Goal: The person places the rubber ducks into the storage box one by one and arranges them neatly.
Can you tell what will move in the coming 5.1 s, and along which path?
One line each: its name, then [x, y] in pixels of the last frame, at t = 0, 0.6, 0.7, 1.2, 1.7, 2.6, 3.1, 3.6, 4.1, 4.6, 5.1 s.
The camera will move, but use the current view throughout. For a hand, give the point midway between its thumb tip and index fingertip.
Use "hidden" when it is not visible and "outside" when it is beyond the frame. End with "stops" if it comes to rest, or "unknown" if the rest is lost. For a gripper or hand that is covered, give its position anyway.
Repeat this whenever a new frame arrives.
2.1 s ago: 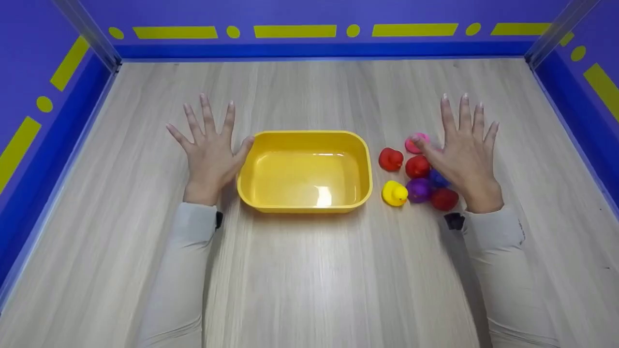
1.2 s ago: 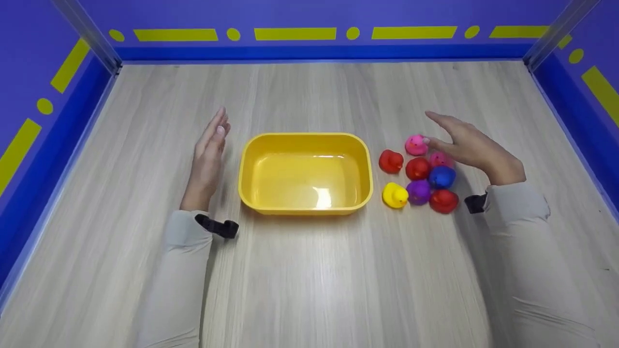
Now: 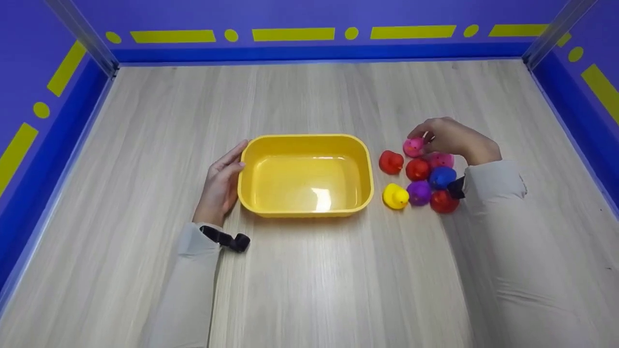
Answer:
pink rubber duck: [414, 147] [411, 148] [410, 147] [395, 137] [366, 128] [312, 141] [287, 154] [279, 161] [273, 167] stops
right hand: [418, 154] [415, 155] [415, 154] [398, 144] [372, 135] [316, 145] [290, 158] [279, 165] [275, 170] stops

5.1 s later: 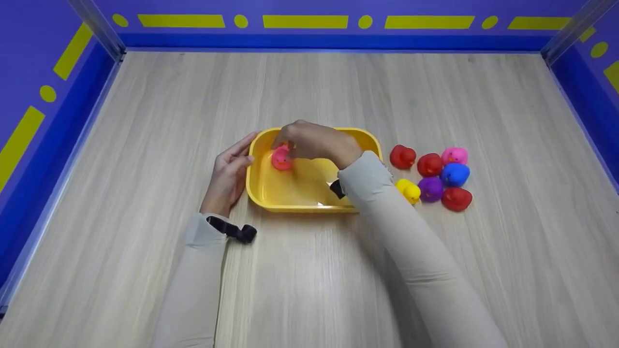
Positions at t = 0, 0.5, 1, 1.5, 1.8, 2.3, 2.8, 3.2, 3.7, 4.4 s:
right hand: [284, 160] [287, 157] [299, 152] [318, 147] [334, 144] [358, 143] [379, 145] [393, 146] [410, 149] [444, 150]

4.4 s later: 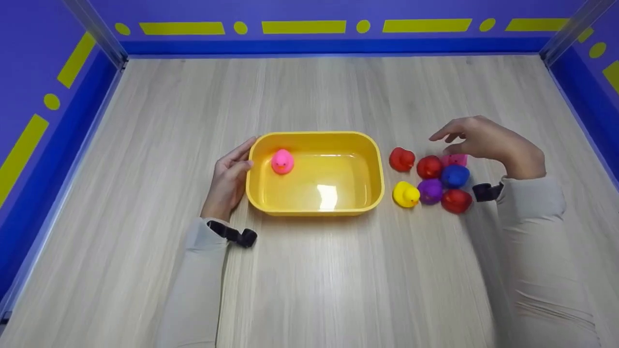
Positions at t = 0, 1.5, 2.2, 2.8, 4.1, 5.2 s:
pink rubber duck: [455, 159] [450, 156] [444, 151] [436, 145] [400, 139] [359, 143]
right hand: [443, 152] [452, 161] [450, 153] [444, 149] [404, 145] [364, 147]

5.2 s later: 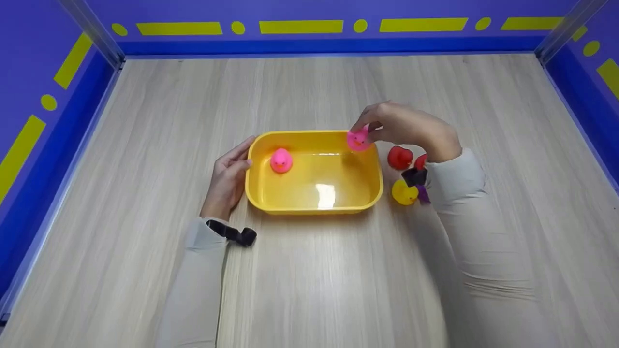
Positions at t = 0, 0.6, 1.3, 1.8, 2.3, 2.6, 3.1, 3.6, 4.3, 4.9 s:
pink rubber duck: [359, 140] [334, 147] [315, 154] [307, 159] [301, 161] stops
right hand: [362, 145] [337, 152] [318, 159] [309, 163] [305, 165] [303, 167] [305, 164] [307, 163] [308, 160] [320, 157]

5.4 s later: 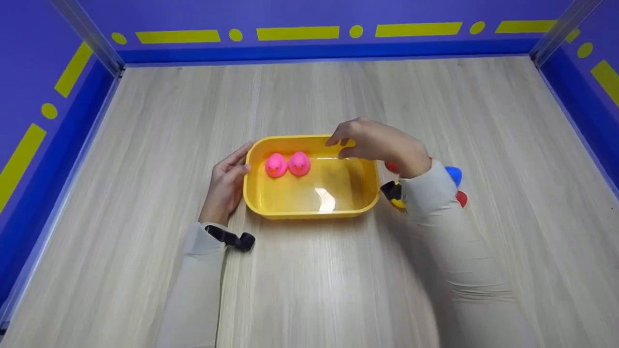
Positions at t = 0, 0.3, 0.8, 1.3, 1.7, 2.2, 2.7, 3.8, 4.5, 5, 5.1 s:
red rubber duck: [392, 166] [392, 166] [392, 166] [392, 166] [392, 166] [396, 161] [397, 160] [397, 162] [398, 155] [394, 146] [393, 145]
right hand: [338, 157] [352, 157] [376, 157] [395, 158] [402, 161] [407, 166] [406, 168] [407, 168] [406, 162] [399, 154] [397, 152]

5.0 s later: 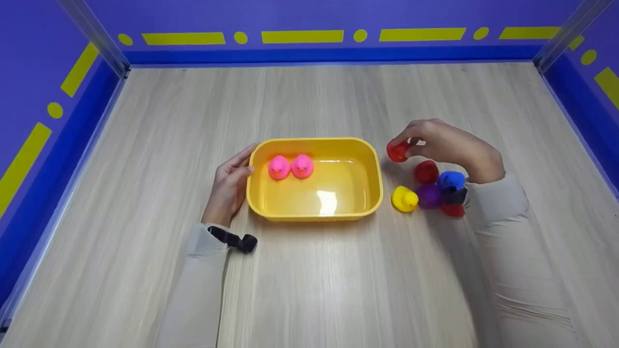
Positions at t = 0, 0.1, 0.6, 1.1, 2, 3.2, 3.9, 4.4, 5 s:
red rubber duck: [398, 151] [396, 149] [387, 144] [374, 144] [351, 153] [326, 161] [324, 164] stops
right hand: [401, 158] [400, 156] [393, 152] [380, 151] [356, 158] [329, 165] [326, 167] stops

